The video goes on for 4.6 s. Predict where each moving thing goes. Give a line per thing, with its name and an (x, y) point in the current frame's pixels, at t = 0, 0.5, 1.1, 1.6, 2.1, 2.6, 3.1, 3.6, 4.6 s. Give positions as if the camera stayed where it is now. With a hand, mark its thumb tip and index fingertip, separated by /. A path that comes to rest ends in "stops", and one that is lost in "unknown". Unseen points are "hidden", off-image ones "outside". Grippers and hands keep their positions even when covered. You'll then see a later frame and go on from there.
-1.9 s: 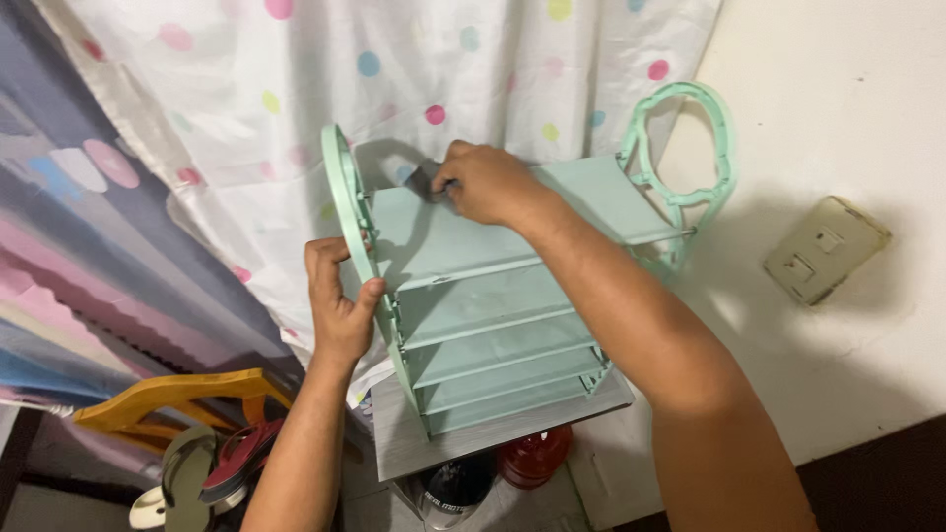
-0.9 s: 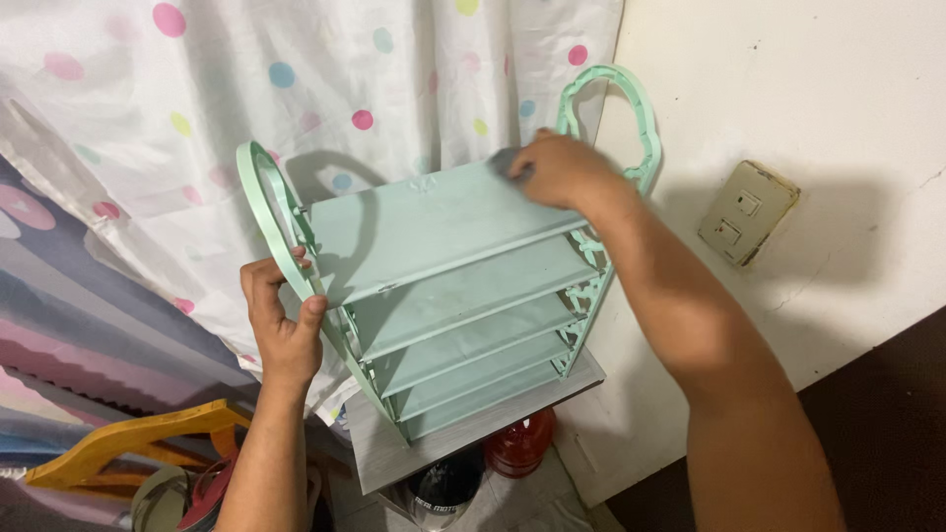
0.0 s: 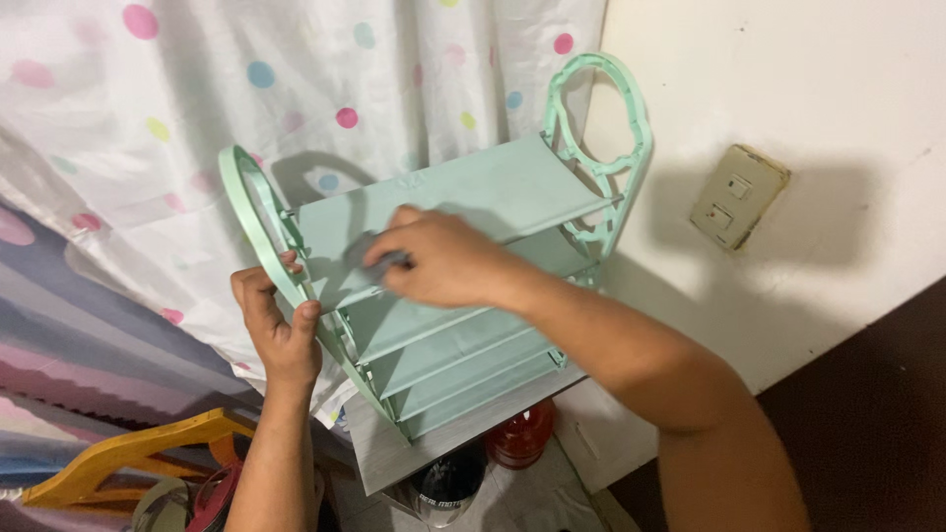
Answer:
gray cleaning cloth: (371, 257) (520, 203) (330, 284) (230, 193) (247, 262) (224, 232) (273, 196) (299, 248) (286, 291)
left hand: (318, 303)/(296, 272) (321, 301)/(295, 268) (308, 300)/(283, 266) (332, 300)/(285, 258) (264, 338)/(169, 286) (235, 266)/(193, 207) (265, 198)/(256, 177) (295, 242)/(312, 229) (293, 302)/(282, 278)
right hand: (394, 279)/(374, 265) (540, 226)/(524, 212) (356, 318)/(335, 307) (259, 214)/(211, 185) (273, 297)/(231, 276) (303, 295)/(289, 248) (326, 306)/(308, 252) (328, 300)/(306, 247) (352, 308)/(314, 250)

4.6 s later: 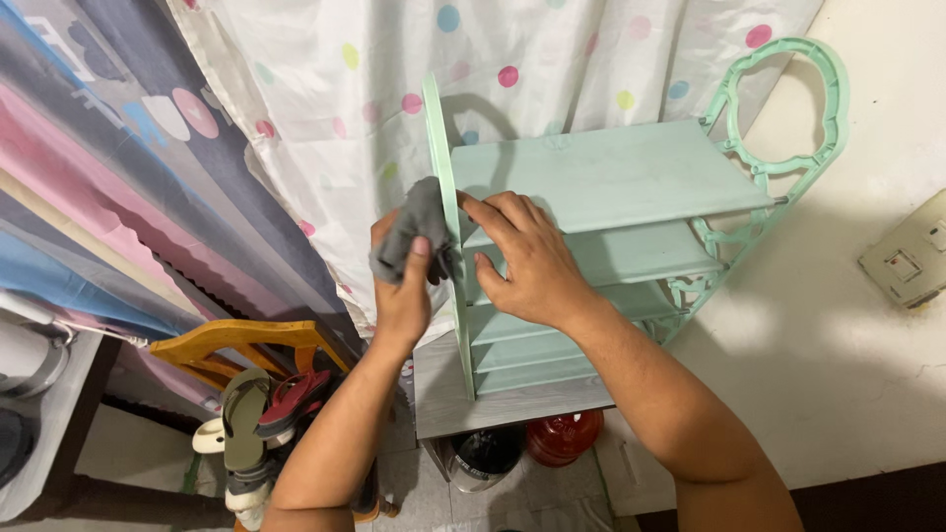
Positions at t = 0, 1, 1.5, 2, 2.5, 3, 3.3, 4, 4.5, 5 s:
gray cleaning cloth: (415, 233) (499, 221) (628, 173) (525, 211) (585, 146) (627, 132) (667, 137) (650, 199) (633, 193) (865, 46)
left hand: (421, 245)/(413, 220) (448, 253)/(418, 220) (470, 236)/(443, 200) (463, 240)/(441, 205) (465, 242)/(441, 205) (465, 249)/(439, 209) (458, 246)/(427, 208) (467, 247)/(436, 206) stops
right hand: (482, 262)/(463, 198) (523, 224)/(483, 201) (646, 164)/(613, 152) (525, 222)/(516, 214) (565, 171)/(582, 160) (619, 161)/(616, 147) (677, 168)/(660, 147) (667, 225)/(643, 216) (648, 235)/(626, 219) (870, 90)/(847, 53)

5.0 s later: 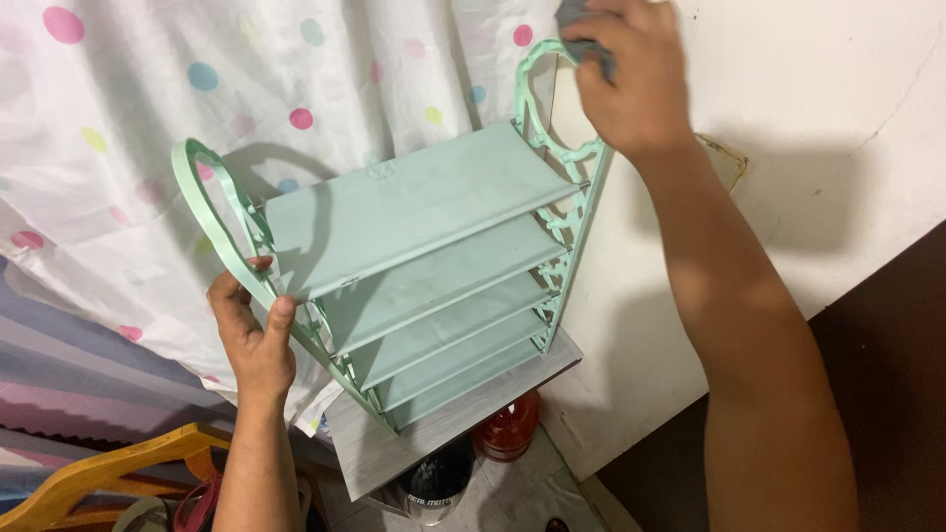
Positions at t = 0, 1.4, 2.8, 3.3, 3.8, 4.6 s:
gray cleaning cloth: (585, 34) (521, 174) (386, 280) (492, 231) (457, 247) (424, 265)
left hand: (291, 299)/(255, 266) (285, 297)/(252, 265) (283, 294)/(259, 256) (283, 298)/(260, 258) (284, 295)/(262, 254) (264, 335)/(294, 322)
right hand: (603, 69)/(575, 42) (536, 206)/(512, 184) (391, 290)/(374, 273) (494, 229)/(478, 212) (473, 245)/(447, 216) (440, 272)/(419, 261)

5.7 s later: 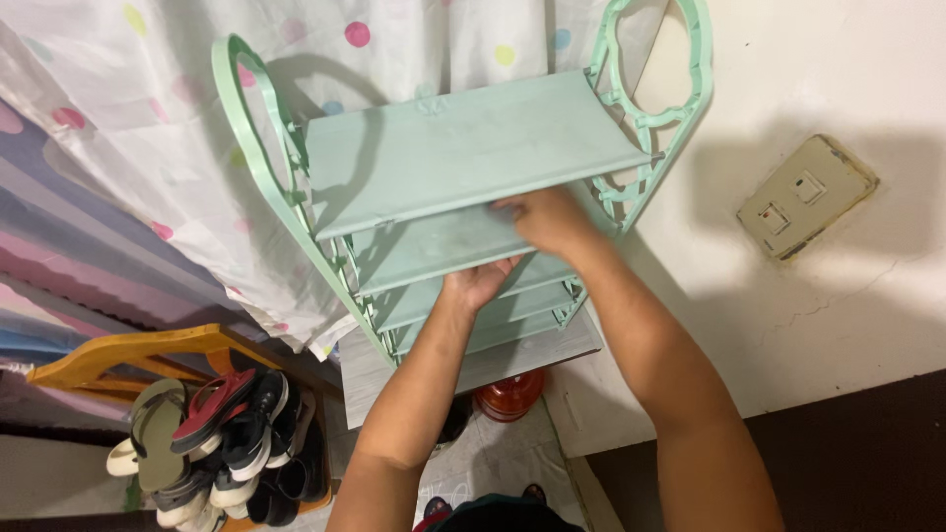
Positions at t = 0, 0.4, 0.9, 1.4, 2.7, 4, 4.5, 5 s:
gray cleaning cloth: (504, 213) (498, 214) (513, 202) (378, 232) (490, 216) (469, 223) (417, 242) (517, 217)
left hand: (471, 218)/(499, 210) (461, 218)/(500, 208) (449, 225)/(488, 215) (427, 275)/(449, 266) (412, 270)/(438, 272) (354, 308)/(334, 280) (357, 296)/(344, 282) (359, 297)/(347, 283)
right hand: (519, 212)/(496, 201) (514, 213)/(490, 200) (514, 198)/(499, 181) (383, 223)/(369, 202) (505, 229)/(491, 208) (482, 257)/(464, 239) (427, 272)/(413, 249) (537, 237)/(515, 208)

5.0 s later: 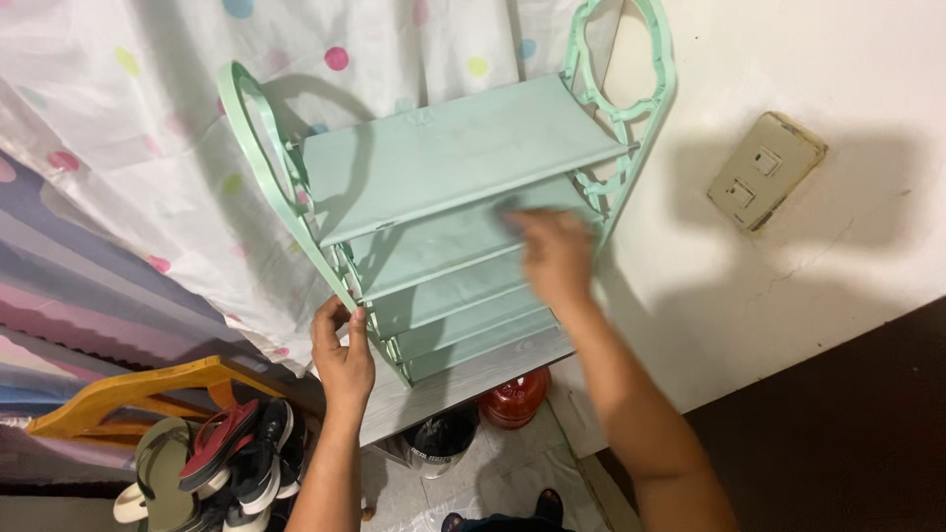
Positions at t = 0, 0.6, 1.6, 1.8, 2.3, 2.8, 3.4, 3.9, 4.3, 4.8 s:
gray cleaning cloth: (511, 219) (448, 234) hidden hidden hidden (369, 264) (517, 205) (434, 266) (560, 219) (380, 316)
right hand: (532, 237)/(509, 210) (374, 225)/(362, 211) (475, 164)/(478, 134) (519, 146)/(528, 119) (524, 161)/(517, 134) (386, 271)/(372, 260) (532, 208)/(513, 190) (439, 296)/(398, 279) (574, 244)/(560, 218) (393, 329)/(391, 302)

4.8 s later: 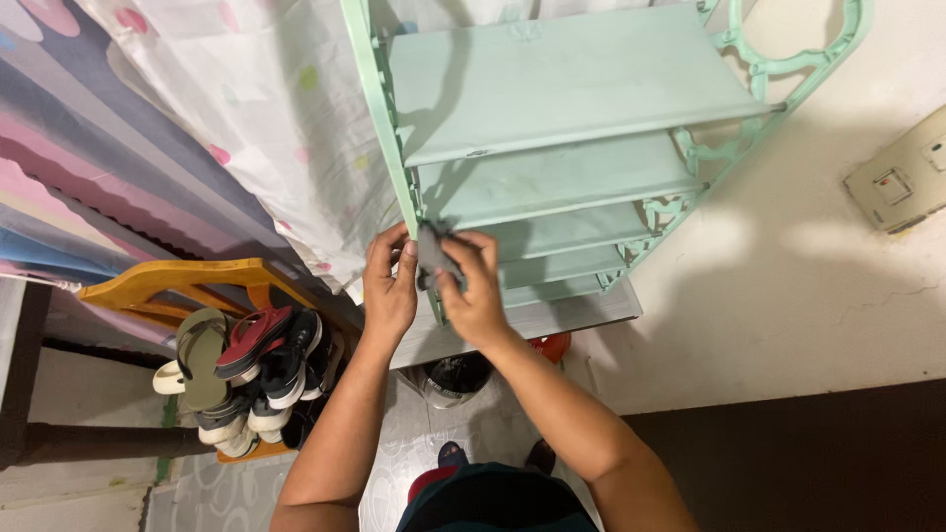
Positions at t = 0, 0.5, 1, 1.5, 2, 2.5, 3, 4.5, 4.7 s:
gray cleaning cloth: (432, 256) (480, 264) (484, 241) (527, 221) (537, 226) (546, 231) (566, 223) (501, 240) (580, 224)
right hand: (443, 271)/(446, 243) (497, 279)/(480, 271) (502, 257)/(486, 232) (517, 218)/(507, 197) (489, 210)/(477, 187) (475, 197)/(473, 181) (500, 191)/(509, 171) (518, 264)/(493, 246) (595, 252)/(573, 227)

